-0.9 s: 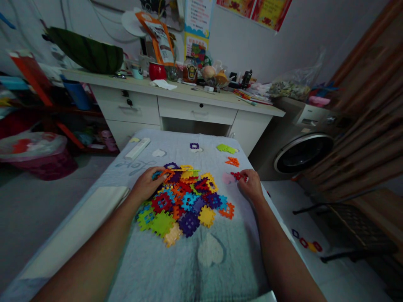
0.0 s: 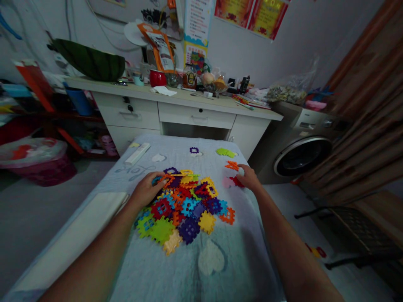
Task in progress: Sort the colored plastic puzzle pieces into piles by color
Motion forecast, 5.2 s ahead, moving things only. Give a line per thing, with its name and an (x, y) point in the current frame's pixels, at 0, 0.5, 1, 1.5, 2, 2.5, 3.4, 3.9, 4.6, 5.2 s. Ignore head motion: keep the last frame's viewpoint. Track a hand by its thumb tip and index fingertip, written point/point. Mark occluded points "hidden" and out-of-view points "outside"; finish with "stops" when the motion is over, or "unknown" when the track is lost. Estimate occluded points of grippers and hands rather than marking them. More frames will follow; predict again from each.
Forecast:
right hand: (238, 176)/(237, 166) (235, 170)/(232, 161) (234, 170)/(230, 166) (236, 174)/(236, 167) (239, 186)/(238, 176) (233, 169)/(234, 165) unknown

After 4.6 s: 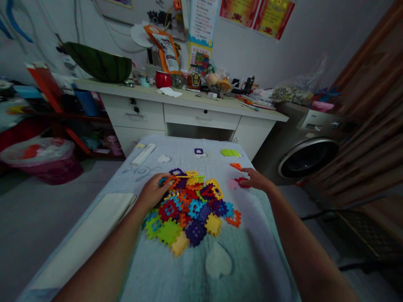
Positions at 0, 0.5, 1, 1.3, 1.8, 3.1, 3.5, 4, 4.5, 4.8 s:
yellow hollow puzzle frame: (213, 186) (213, 186) (213, 186) (213, 186) (213, 186) (250, 198) stops
yellow square puzzle piece: hidden hidden hidden hidden hidden hidden hidden hidden (225, 186) (251, 187)

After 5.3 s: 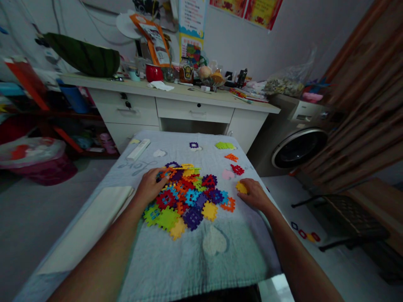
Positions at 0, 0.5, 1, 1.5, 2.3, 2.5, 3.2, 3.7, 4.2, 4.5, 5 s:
purple square puzzle piece: (215, 196) (215, 196) (215, 196) (215, 196) (215, 196) (217, 196) (216, 198) (209, 173) (197, 146) stops
right hand: (240, 193)/(240, 183) (239, 189)/(240, 179) (243, 190)/(242, 178) (243, 190)/(242, 176) (224, 203)/(222, 193) (221, 206)/(217, 193) (220, 207)/(214, 193) (212, 181)/(210, 174) (198, 150)/(200, 146) (199, 152)/(197, 146) (210, 185)/(203, 173)

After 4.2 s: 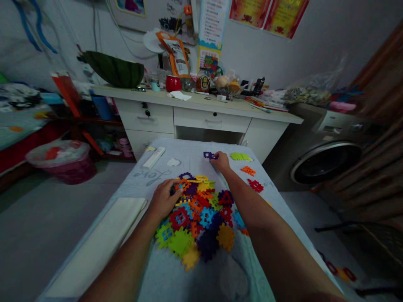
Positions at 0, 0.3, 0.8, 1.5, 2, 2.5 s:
red square puzzle piece: (225, 198) (225, 198) (224, 196) (251, 182) (264, 182) (258, 186)
right hand: (213, 161)/(215, 157) (213, 162)/(212, 156) (227, 203)/(219, 187) (247, 188)/(247, 182) (261, 183)/(266, 183) (262, 185)/(260, 181)

